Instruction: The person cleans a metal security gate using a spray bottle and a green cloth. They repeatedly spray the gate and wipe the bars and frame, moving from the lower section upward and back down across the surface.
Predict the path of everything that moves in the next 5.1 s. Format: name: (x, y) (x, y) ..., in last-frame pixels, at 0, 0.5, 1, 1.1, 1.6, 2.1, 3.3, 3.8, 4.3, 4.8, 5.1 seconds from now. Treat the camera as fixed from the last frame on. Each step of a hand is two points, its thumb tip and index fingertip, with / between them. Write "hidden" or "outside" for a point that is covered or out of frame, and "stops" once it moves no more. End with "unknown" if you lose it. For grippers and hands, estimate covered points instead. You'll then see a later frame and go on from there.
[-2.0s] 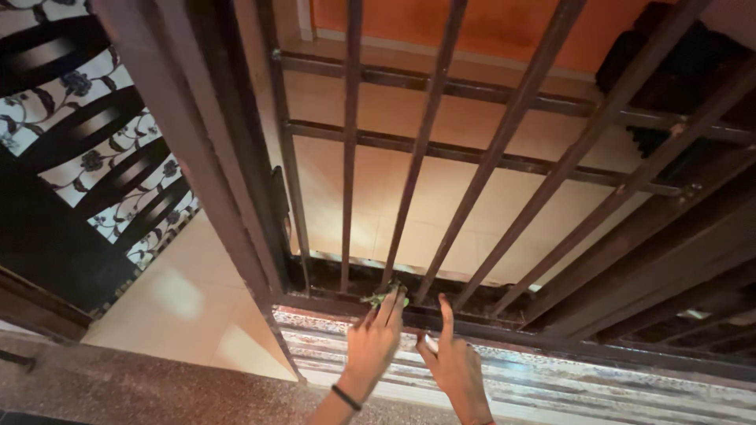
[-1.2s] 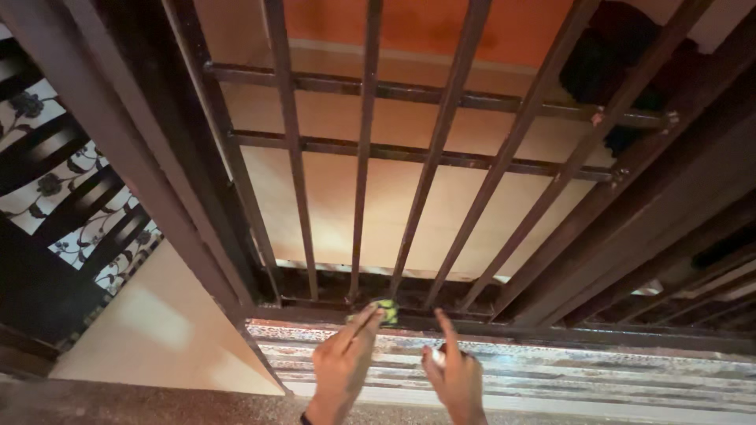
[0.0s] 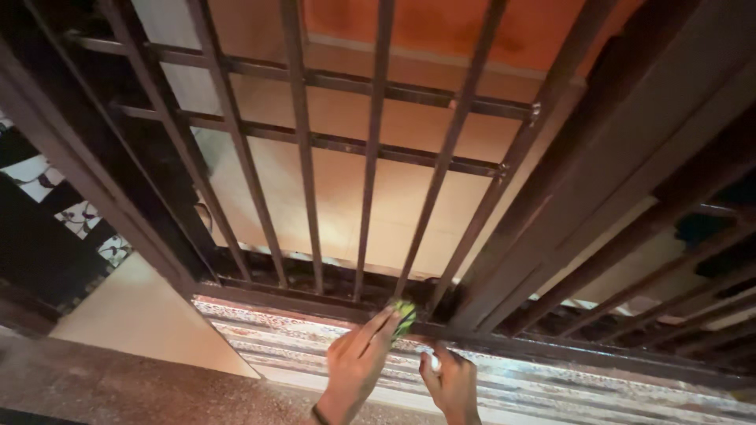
green patterned cloth: (403, 315) (433, 299) (444, 316) (444, 309) (403, 302) (378, 225) (288, 220) (294, 282) (184, 116) (251, 265) (146, 134)
small clear spray bottle: (435, 365) (470, 373) (483, 370) (481, 371) (450, 357) (428, 344) (420, 322) (407, 314) (402, 310) (403, 304) (415, 311)
left hand: (383, 340)/(391, 316) (413, 319)/(426, 298) (434, 333)/(441, 321) (431, 319)/(434, 305) (389, 321)/(405, 300) (382, 245)/(381, 233) (284, 235)/(273, 226) (293, 286)/(292, 284) (193, 140)/(174, 122) (243, 273)/(240, 273) (156, 145)/(128, 129)
right hand: (423, 352)/(427, 330) (458, 357)/(455, 346) (471, 354)/(465, 347) (472, 352)/(464, 345) (438, 344)/(433, 340) (416, 326)/(408, 322) (422, 267)/(419, 264) (424, 267)/(416, 260) (414, 260)/(407, 252) (413, 256)/(406, 245) (427, 264)/(421, 254)

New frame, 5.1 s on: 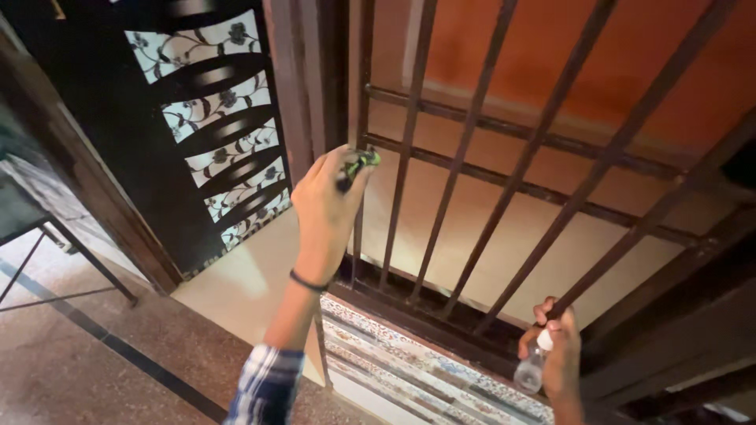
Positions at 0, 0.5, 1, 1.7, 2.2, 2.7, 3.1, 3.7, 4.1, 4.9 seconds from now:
green patterned cloth: (358, 163) (359, 249) (395, 208) (390, 285) (390, 325) (325, 368) (315, 365) (412, 292) (411, 293) (441, 303)
small clear spray bottle: (533, 366) (532, 367) (530, 370) (533, 370) (535, 370) (405, 369) (399, 348) (416, 359) (417, 360) (437, 393)
left hand: (362, 173)/(347, 158) (365, 256)/(356, 250) (392, 224)/(386, 207) (394, 294)/(387, 285) (374, 335)/(393, 315) (316, 376)/(319, 366) (308, 373)/(308, 362) (400, 301)/(401, 290) (405, 317)/(415, 294) (434, 332)/(446, 309)
right hand: (555, 322)/(544, 310) (565, 326)/(556, 315) (571, 330)/(562, 319) (578, 337)/(567, 325) (581, 332)/(571, 318) (419, 336)/(409, 355) (408, 328)/(401, 351) (429, 333)/(415, 353) (427, 339)/(416, 362) (447, 355)/(439, 381)

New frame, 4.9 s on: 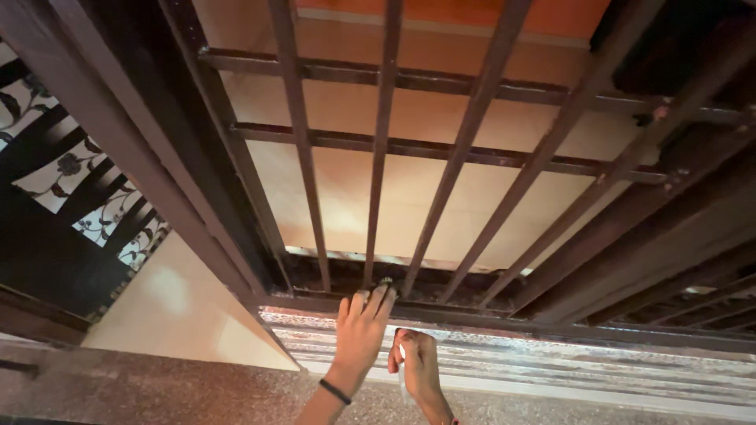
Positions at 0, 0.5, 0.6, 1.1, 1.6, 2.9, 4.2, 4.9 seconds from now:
green patterned cloth: (384, 284) (398, 295) (401, 296) (419, 300) (443, 299) (426, 317) hidden (260, 342)
small clear spray bottle: (403, 373) (431, 383) (438, 388) (468, 403) (459, 386) (534, 415) (413, 395) (317, 378)
left hand: (384, 317)/(390, 289) (393, 309)/(395, 285) (392, 310)/(395, 285) (422, 335)/(430, 309) (431, 316)/(438, 293) (419, 339)/(438, 326) (397, 330)/(417, 317) (260, 361)/(259, 341)
right hand: (404, 331)/(402, 359) (424, 336)/(422, 361) (431, 338)/(429, 365) (463, 354)/(456, 374) (459, 336)/(456, 363) (541, 362)/(532, 386) (409, 347)/(402, 366) (322, 329)/(319, 351)

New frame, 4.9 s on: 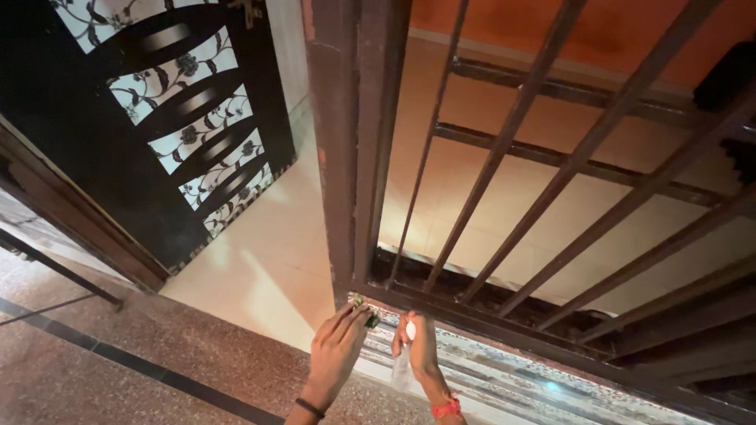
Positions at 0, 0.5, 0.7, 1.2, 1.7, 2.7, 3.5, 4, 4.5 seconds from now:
green patterned cloth: (365, 313) (389, 298) (398, 293) (392, 287) (514, 336) (582, 355) (619, 369) (618, 370) (479, 333)
small clear spray bottle: (404, 360) (438, 379) (442, 382) (449, 386) (510, 396) outside outside outside outside
left hand: (362, 331)/(365, 312) (428, 292)/(422, 281) (397, 318)/(403, 298) (381, 300)/(385, 279) (491, 344)/(499, 323) (582, 365)/(578, 344) (606, 389)/(605, 358) (595, 390)/(606, 351) (454, 342)/(472, 334)
right hand: (414, 316)/(409, 335) (450, 330)/(442, 356) (452, 332)/(444, 360) (453, 338)/(448, 368) (525, 352)/(512, 367) (692, 421)/outside (665, 414)/outside (650, 405)/outside (666, 406)/outside

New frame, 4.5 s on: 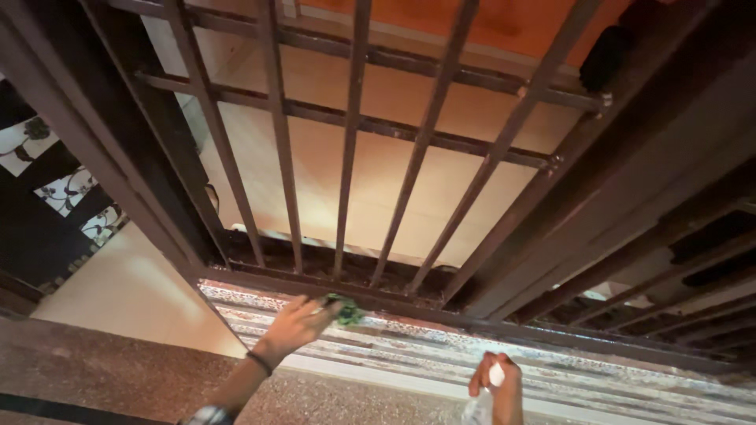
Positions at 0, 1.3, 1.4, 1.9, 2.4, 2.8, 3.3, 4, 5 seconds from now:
green patterned cloth: (343, 311) (319, 284) (299, 281) (382, 287) (398, 286) (429, 288) (417, 238) (356, 163) (300, 157)
small clear spray bottle: (482, 401) (420, 359) (423, 358) (418, 324) (419, 328) (438, 357) (453, 363) (427, 304) (421, 307)
left hand: (319, 322)/(335, 312) (301, 287)/(300, 275) (282, 284)/(291, 268) (373, 281)/(378, 266) (401, 306)/(408, 283) (417, 317)/(426, 294) (393, 247)/(398, 231) (337, 192)/(335, 173) (303, 183)/(293, 173)
right hand: (501, 353)/(490, 379) (434, 313)/(411, 323) (437, 312)/(416, 319) (403, 306)/(421, 283) (410, 324)/(430, 282) (424, 351)/(440, 303) (440, 353)/(433, 317) (449, 260)/(438, 257) (455, 269)/(441, 264)

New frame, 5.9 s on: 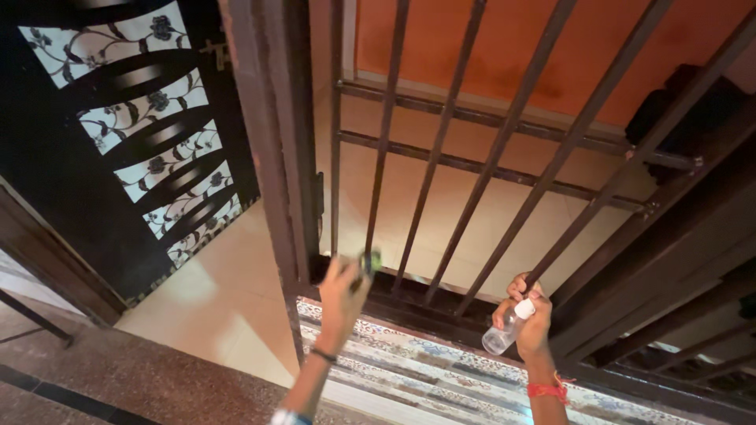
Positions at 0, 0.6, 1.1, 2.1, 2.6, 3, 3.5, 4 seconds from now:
green patterned cloth: (369, 263) (334, 176) (352, 211) (433, 199) (456, 230) (431, 296) (533, 209) (467, 309)
small clear spray bottle: (506, 329) (505, 331) (498, 332) (504, 335) (504, 333) (501, 332) (502, 336) (518, 364)
left hand: (369, 272)/(365, 265) (338, 188)/(329, 173) (347, 227)/(335, 210) (426, 216)/(418, 201) (445, 245)/(444, 225) (433, 300)/(430, 299) (527, 227)/(524, 218) (457, 316)/(457, 311)
right hand: (533, 291)/(520, 292) (534, 293)/(519, 292) (527, 292)/(515, 293) (538, 296)/(525, 298) (535, 292)/(523, 294) (528, 292)/(517, 292) (523, 296)/(507, 293) (542, 320)/(535, 296)

